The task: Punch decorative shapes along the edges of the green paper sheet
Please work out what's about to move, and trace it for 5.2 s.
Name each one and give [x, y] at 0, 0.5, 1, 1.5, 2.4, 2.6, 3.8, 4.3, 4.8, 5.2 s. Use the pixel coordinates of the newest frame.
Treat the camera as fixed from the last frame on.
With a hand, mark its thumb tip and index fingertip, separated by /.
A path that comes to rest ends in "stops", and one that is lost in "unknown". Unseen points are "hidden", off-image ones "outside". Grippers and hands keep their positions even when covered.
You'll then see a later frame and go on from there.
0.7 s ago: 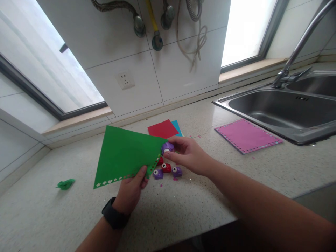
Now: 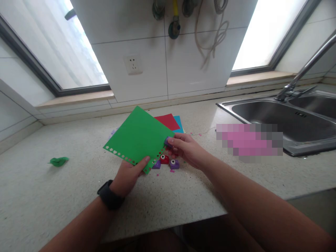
green paper sheet: [139, 137] [139, 140] [138, 139] [138, 139] [137, 139] [135, 139] [139, 138] [140, 138] [145, 142] [146, 139]
purple craft punch: [169, 142] [167, 143] [165, 143] [165, 143] [165, 143] [166, 141] [174, 141] [176, 141] [179, 140] [181, 140]
left hand: [150, 156]/[148, 147] [149, 156]/[148, 148] [150, 156]/[148, 148] [152, 157]/[148, 148] [153, 159]/[152, 152] [149, 157]/[149, 156] [141, 157]/[149, 149] [141, 157]/[149, 149] [142, 161]/[151, 152] [145, 160]/[151, 160]
right hand: [166, 139]/[169, 145] [164, 140]/[170, 147] [163, 140]/[170, 146] [162, 140]/[170, 146] [163, 140]/[170, 145] [165, 136]/[170, 145] [170, 141]/[170, 142] [169, 148]/[172, 149] [171, 137]/[173, 146] [171, 140]/[175, 145]

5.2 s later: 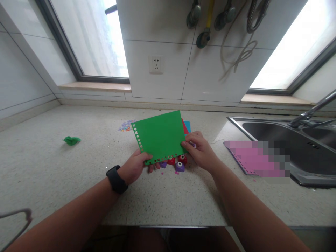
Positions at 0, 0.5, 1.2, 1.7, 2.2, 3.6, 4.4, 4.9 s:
green paper sheet: [159, 137] [160, 135] [144, 126] [143, 125] [145, 126] stops
purple craft punch: [163, 165] [163, 165] [163, 165] [163, 165] [162, 162] [184, 138] stops
left hand: [154, 157]/[160, 158] [157, 154]/[159, 160] [149, 145]/[149, 144] [148, 144]/[148, 143] [149, 145]/[149, 147] [154, 148]/[154, 152] stops
right hand: [183, 142]/[186, 149] [184, 141]/[185, 147] [181, 142]/[181, 143] [180, 146]/[179, 146] [161, 166]/[163, 159] [182, 140]/[183, 137] stops

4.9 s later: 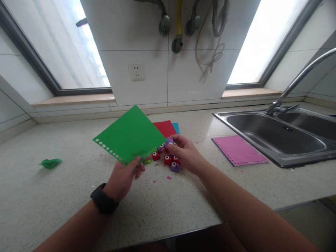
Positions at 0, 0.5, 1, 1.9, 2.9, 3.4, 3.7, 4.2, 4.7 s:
green paper sheet: [130, 136] [129, 135] [129, 136] [134, 136] [138, 139] stops
purple craft punch: [170, 143] [169, 143] [169, 143] [166, 146] [165, 150] stops
left hand: [142, 156]/[143, 160] [142, 156]/[142, 160] [142, 156]/[144, 160] [143, 159]/[146, 163] [145, 159]/[148, 162] [146, 160]/[150, 162] [147, 160]/[149, 161] stops
right hand: [167, 145]/[169, 142] [167, 146]/[169, 142] [167, 146]/[168, 142] [164, 146]/[162, 148] [163, 146]/[164, 152] stops

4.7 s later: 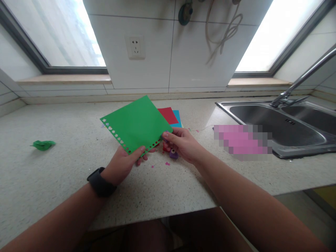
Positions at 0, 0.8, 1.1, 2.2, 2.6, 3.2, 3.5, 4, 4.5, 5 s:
green paper sheet: [137, 125] [133, 123] [135, 123] [143, 130] [141, 125] [127, 126] [124, 125] [120, 125] [116, 125] [113, 124]
purple craft punch: hidden hidden hidden hidden hidden [183, 132] [182, 133] [186, 136] [190, 139] [194, 143]
purple craft punch: [165, 136] [171, 130] [168, 135] [161, 154] stops
lime green craft punch: hidden hidden [175, 133] [175, 133] [175, 133] [175, 133] [175, 133] [177, 129] [170, 124] [167, 128]
left hand: [148, 146]/[148, 147] [143, 144]/[145, 146] [136, 143]/[142, 145] [134, 147]/[147, 148] [147, 153]/[153, 160] [141, 141]/[147, 155] [141, 142]/[143, 158] [140, 141]/[143, 158] stops
right hand: [162, 133]/[165, 139] [170, 125]/[168, 131] [166, 135]/[170, 132] [164, 131]/[164, 135] [161, 132]/[161, 133] [178, 128]/[180, 130] [175, 135]/[180, 131] [176, 131]/[178, 128] [172, 126]/[173, 125] [164, 132]/[165, 128]

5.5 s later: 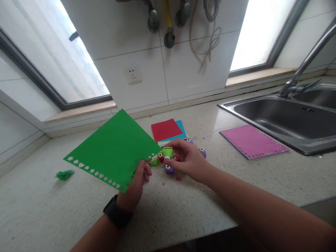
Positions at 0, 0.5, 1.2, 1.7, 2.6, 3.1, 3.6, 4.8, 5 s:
green paper sheet: [116, 149] [118, 149] [125, 149] [124, 148] [127, 149] stops
lime green craft punch: [167, 153] [166, 154] [164, 155] [163, 156] stops
left hand: [142, 159]/[148, 174] [144, 160]/[150, 176] [149, 163]/[151, 180] [148, 163]/[151, 179] [150, 164]/[152, 180] stops
right hand: [163, 164]/[164, 148] [162, 163]/[162, 150] [161, 154]/[161, 158] [161, 155]/[162, 158] [159, 156]/[161, 160] [160, 156]/[162, 160] stops

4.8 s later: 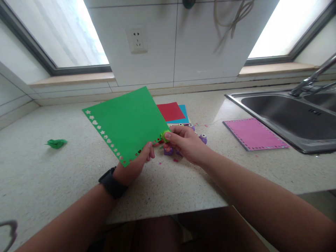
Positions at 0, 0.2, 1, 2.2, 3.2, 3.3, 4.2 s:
green paper sheet: [127, 125] [127, 124] [127, 124] [139, 121] [142, 122] [142, 122] [143, 119]
lime green craft punch: [165, 136] [165, 136] [165, 137] [172, 130] [173, 138] stops
left hand: [151, 143]/[151, 158] [151, 143]/[151, 159] [151, 143]/[152, 158] [143, 141]/[150, 149] [140, 141]/[150, 144] [141, 141]/[150, 145] [149, 138]/[154, 154]
right hand: [163, 133]/[166, 140] [163, 133]/[166, 139] [162, 135]/[165, 139] [173, 131]/[172, 127] [173, 134]/[174, 136] [172, 129]/[172, 133] [169, 134]/[168, 136]

